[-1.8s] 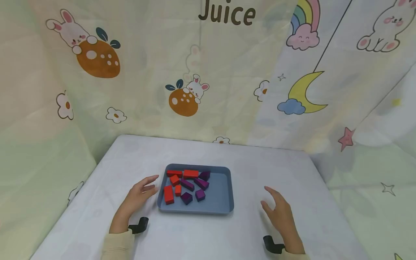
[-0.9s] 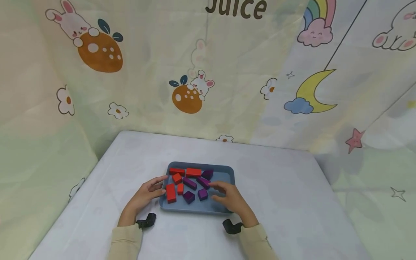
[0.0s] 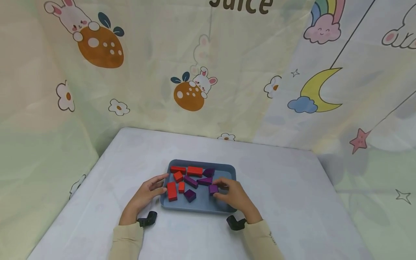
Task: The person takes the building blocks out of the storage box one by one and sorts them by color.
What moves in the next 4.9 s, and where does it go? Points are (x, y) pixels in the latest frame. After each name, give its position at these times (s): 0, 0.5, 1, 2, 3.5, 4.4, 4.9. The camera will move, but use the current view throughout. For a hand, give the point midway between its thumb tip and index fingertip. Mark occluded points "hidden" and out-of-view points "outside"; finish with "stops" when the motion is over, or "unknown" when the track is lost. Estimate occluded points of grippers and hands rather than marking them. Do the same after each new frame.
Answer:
purple cube block: (213, 189) (239, 175) (246, 174) hidden hidden (247, 175) (247, 175)
purple trapezoid block: (209, 173) (209, 173) (209, 173) (209, 173) (223, 168) (258, 169) (259, 175)
right hand: (215, 192) (242, 177) (249, 176) (232, 166) (228, 165) (265, 166) (265, 172)

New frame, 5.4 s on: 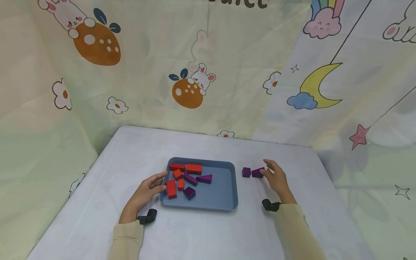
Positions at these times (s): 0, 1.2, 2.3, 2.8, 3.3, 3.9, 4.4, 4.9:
long purple wedge block: (205, 178) (205, 178) (208, 174) (235, 171) (261, 165) (275, 172) (273, 174) (273, 175)
right hand: (265, 166) (221, 164) (212, 176) (239, 172) (267, 167) (281, 173) (278, 175) (270, 168)

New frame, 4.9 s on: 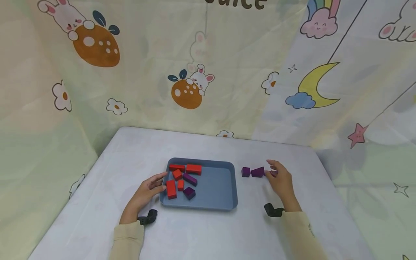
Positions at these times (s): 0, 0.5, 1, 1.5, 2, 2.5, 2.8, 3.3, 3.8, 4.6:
purple tapered block: (189, 193) (189, 193) (189, 193) (189, 193) (190, 192) (206, 185) (232, 180) (271, 172) (288, 170) (285, 175)
right hand: (270, 168) (238, 173) (207, 184) (191, 194) (193, 193) (211, 186) (239, 180) (276, 171) (296, 169) (294, 169)

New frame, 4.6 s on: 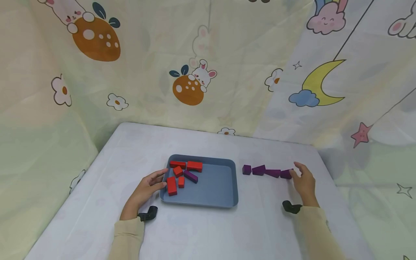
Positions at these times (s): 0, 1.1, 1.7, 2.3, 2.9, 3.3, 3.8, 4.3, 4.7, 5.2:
purple rectangular bar block: (191, 176) (191, 176) (191, 176) (190, 176) (209, 174) (246, 177) (289, 172) (304, 173) (302, 175) (301, 176)
right hand: (296, 168) (230, 167) (202, 177) (195, 180) (216, 175) (254, 176) (298, 173) (315, 174) (311, 176) (311, 172)

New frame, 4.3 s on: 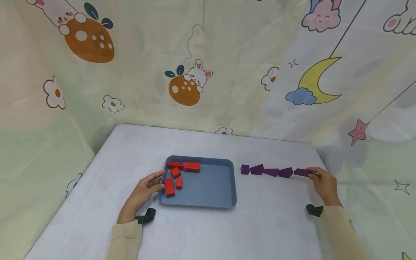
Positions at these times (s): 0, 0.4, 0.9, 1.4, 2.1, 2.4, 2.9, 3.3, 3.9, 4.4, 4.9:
red arch block: (192, 167) (192, 167) (192, 167) (192, 167) (192, 167) (192, 167) (192, 167) (193, 166) (213, 165) (240, 170) (248, 179)
right hand: (313, 173) (309, 174) (309, 170) (283, 162) (228, 161) (213, 163) (200, 167) (196, 167) (218, 166) (246, 171) (254, 180)

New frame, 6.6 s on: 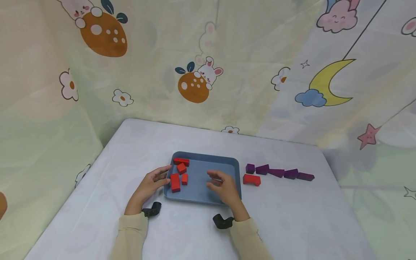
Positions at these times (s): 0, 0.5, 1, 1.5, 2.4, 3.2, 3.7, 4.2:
small red block: (185, 179) (185, 179) (186, 178) (200, 177) (259, 176) (267, 181) stops
right hand: (208, 180) (190, 179) (186, 180) (200, 178) (261, 175) (270, 181) (260, 176) (225, 178)

